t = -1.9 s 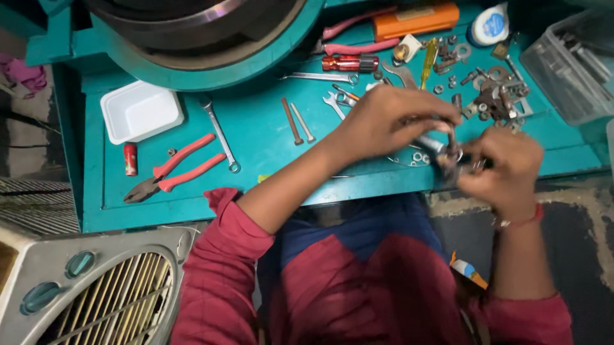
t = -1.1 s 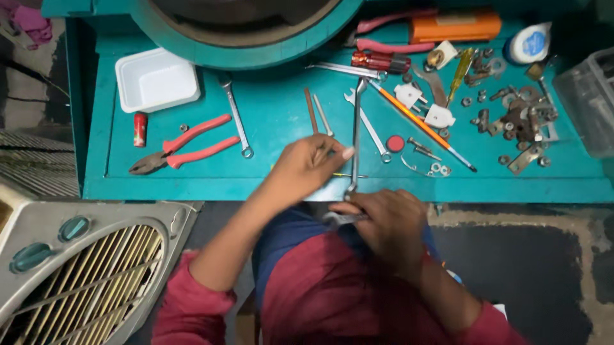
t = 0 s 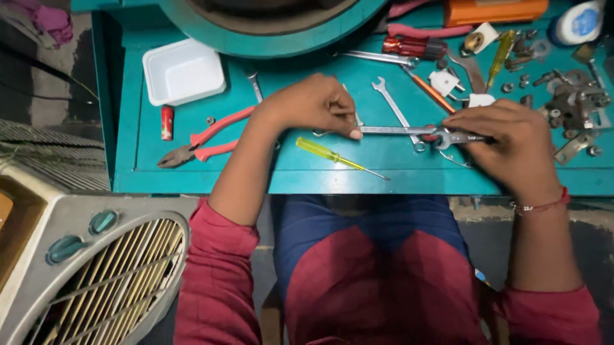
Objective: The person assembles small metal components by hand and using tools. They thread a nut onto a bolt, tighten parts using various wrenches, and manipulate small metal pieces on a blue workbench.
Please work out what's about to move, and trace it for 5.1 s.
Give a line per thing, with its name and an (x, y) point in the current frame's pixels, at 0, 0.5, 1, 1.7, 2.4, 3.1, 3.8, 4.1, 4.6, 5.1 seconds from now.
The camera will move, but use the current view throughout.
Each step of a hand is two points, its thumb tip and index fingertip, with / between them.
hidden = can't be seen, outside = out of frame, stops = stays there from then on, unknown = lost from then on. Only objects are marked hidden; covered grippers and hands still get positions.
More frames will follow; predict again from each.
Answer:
long silver ring spanner: (386, 130) (376, 137) (376, 137) (376, 137) (376, 137) (376, 137) (350, 136) (352, 136) (338, 95) (389, 96)
short open-end wrench: (475, 139) (479, 136) (400, 75) (361, 107) (347, 110) (336, 121) (335, 126) (336, 123) hidden hidden
long rusty bolt with nut: hidden (345, 113) (311, 130) (315, 131) (315, 131) (310, 130) (311, 127) (326, 110) (354, 77) (403, 30)
left hand: (357, 139)/(331, 124) (346, 86)/(349, 94) (307, 109)/(308, 105) (319, 125)/(321, 113) (317, 121)/(313, 113) (307, 122)/(303, 113) (309, 120)/(306, 116) (317, 114)/(320, 106) (321, 82)/(300, 43) (367, 77)/(354, 56)
right hand: (464, 142)/(450, 122) (464, 132)/(464, 119) (386, 94)/(387, 78) (360, 115)/(359, 102) (339, 119)/(336, 108) (339, 126)/(329, 119) (330, 139)/(333, 118) (322, 138)/(329, 116) (342, 90)/(346, 90) (374, 52)/(361, 48)

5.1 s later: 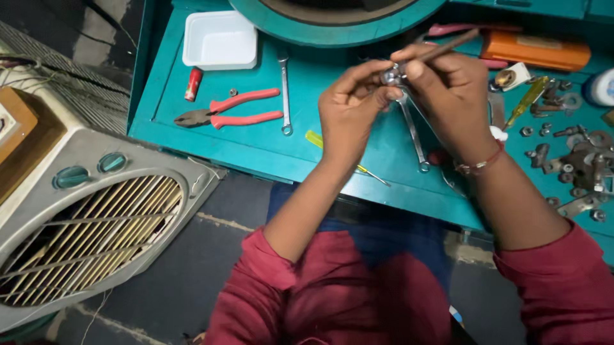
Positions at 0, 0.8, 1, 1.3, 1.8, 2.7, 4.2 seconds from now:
long silver ring spanner: (414, 110) (465, 90) (464, 105) (457, 101) (464, 93) (449, 93) (449, 99)
long rusty bolt with nut: (441, 50) (527, 27) (512, 44) (504, 33) (524, 27) (500, 25) (476, 32)
left hand: (397, 88)/(388, 66) (447, 63)/(459, 36) (438, 72)/(448, 53) (429, 61)/(451, 29) (438, 9)/(481, 29) (422, 25)/(470, 24) (416, 26)/(477, 32)
right hand: (409, 65)/(397, 59) (492, 45)/(491, 36) (476, 64)/(486, 47) (492, 59)/(493, 17) (508, 36)/(499, 24) (485, 37)/(493, 5) (523, 8)/outside

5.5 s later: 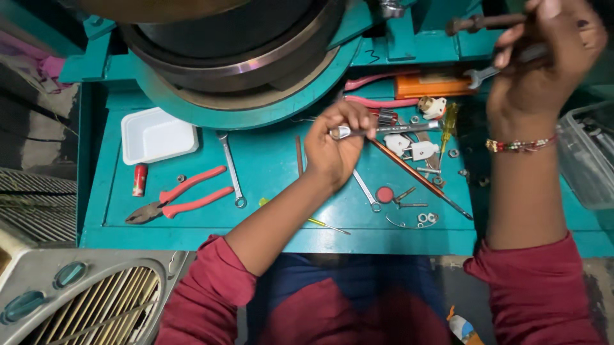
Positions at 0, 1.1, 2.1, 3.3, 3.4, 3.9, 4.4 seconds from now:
short open-end wrench: (508, 63) hidden (412, 67) (428, 81) (427, 78) (401, 84) (388, 91)
long rusty bolt with nut: (491, 22) (389, 98) (367, 103) (380, 97) (380, 99) (368, 82) (365, 79)
left hand: (336, 116)/(351, 124) (353, 115)/(348, 82) (374, 109)/(375, 103) (368, 103)/(361, 100) (373, 107)/(373, 96) (361, 96)/(373, 105) (359, 95)/(371, 100)
right hand: (550, 14)/(531, 26) (409, 64)/(410, 87) (421, 70)/(387, 57) (396, 91)/(396, 78) (396, 88)/(396, 74) (415, 87)/(386, 72) (389, 94)/(378, 81)

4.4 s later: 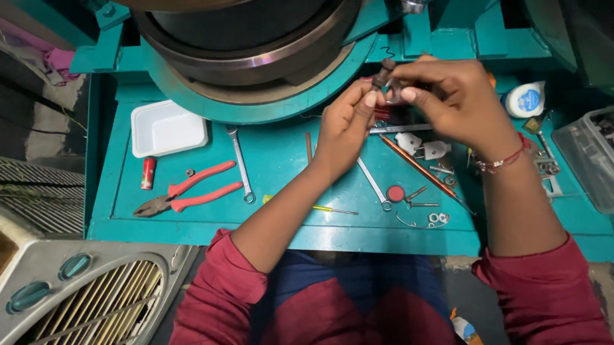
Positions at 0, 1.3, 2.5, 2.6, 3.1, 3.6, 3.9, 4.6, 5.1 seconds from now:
short open-end wrench: (403, 91) (379, 89) (419, 110) (420, 108) (396, 50) (392, 54) (393, 53) (398, 54) (401, 54)
long rusty bolt with nut: (380, 79) (368, 79) (398, 111) (399, 106) (392, 87) (390, 99) (390, 95) (395, 97) (398, 94)
left hand: (373, 95)/(385, 100) (366, 95)/(366, 91) (383, 112)/(392, 134) (384, 110)/(389, 132) (384, 93)/(389, 80) (379, 102)/(382, 98) (382, 97)/(380, 99) (393, 98)/(388, 99) (396, 92)/(391, 99)
right hand: (405, 94)/(394, 81) (387, 95)/(396, 90) (386, 126)/(404, 93) (388, 122)/(403, 89) (391, 90)/(408, 81) (401, 99)/(407, 89) (399, 92)/(407, 84) (411, 87)/(418, 102) (416, 84)/(410, 104)

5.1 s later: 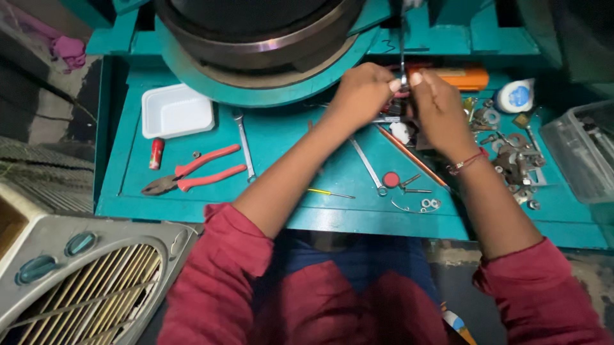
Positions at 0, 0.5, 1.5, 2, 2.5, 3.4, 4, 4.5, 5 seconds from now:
long silver ring spanner: (391, 119) (391, 119) (391, 119) (391, 119) (391, 119) (391, 119) (391, 119) (388, 118) (435, 121)
short open-end wrench: (403, 46) (400, 59) (404, 44) (397, 48) (396, 46) (397, 55) stops
left hand: (398, 84)/(392, 92) (389, 92)/(389, 83) (386, 87)/(394, 68) (387, 89)/(381, 91) (387, 88)/(379, 94) (386, 90)/(382, 94) (390, 88)/(385, 94) stops
right hand: (417, 75)/(410, 95) (411, 79)/(410, 96) (411, 74)/(413, 97) (403, 79)/(413, 93) (406, 76)/(411, 95) (469, 92)/(479, 104) (447, 160)/(454, 160) (408, 129)/(410, 121) (486, 161)/(472, 119)

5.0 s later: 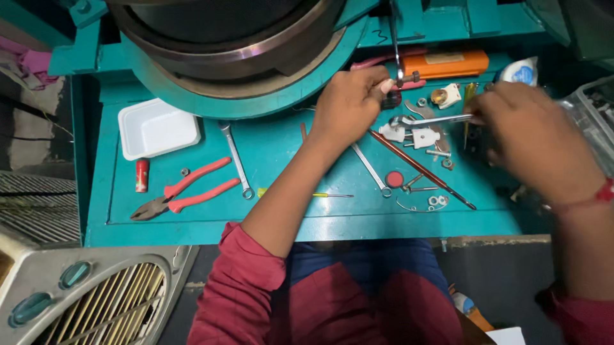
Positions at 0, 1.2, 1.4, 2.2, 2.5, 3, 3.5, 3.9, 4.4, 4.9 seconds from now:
long silver ring spanner: (449, 119) (451, 114) (443, 120) (435, 129) (432, 134) (436, 135) (433, 131) (435, 130) (428, 134) (423, 132)
left hand: (387, 84)/(387, 85) (389, 82)/(385, 85) (389, 82)/(387, 83) (384, 84)/(393, 53) (387, 84)/(395, 68) (390, 83)/(396, 68) (388, 85)/(396, 70) (389, 85)/(399, 71) stops
right hand: (494, 148)/(477, 106) (456, 136)/(457, 106) (448, 137)/(447, 110) (433, 151)/(436, 118) (435, 153)/(439, 119) (437, 153)/(440, 119) (433, 151)/(439, 119) (434, 152)/(441, 117) (430, 158)/(423, 122) (436, 151)/(437, 118)

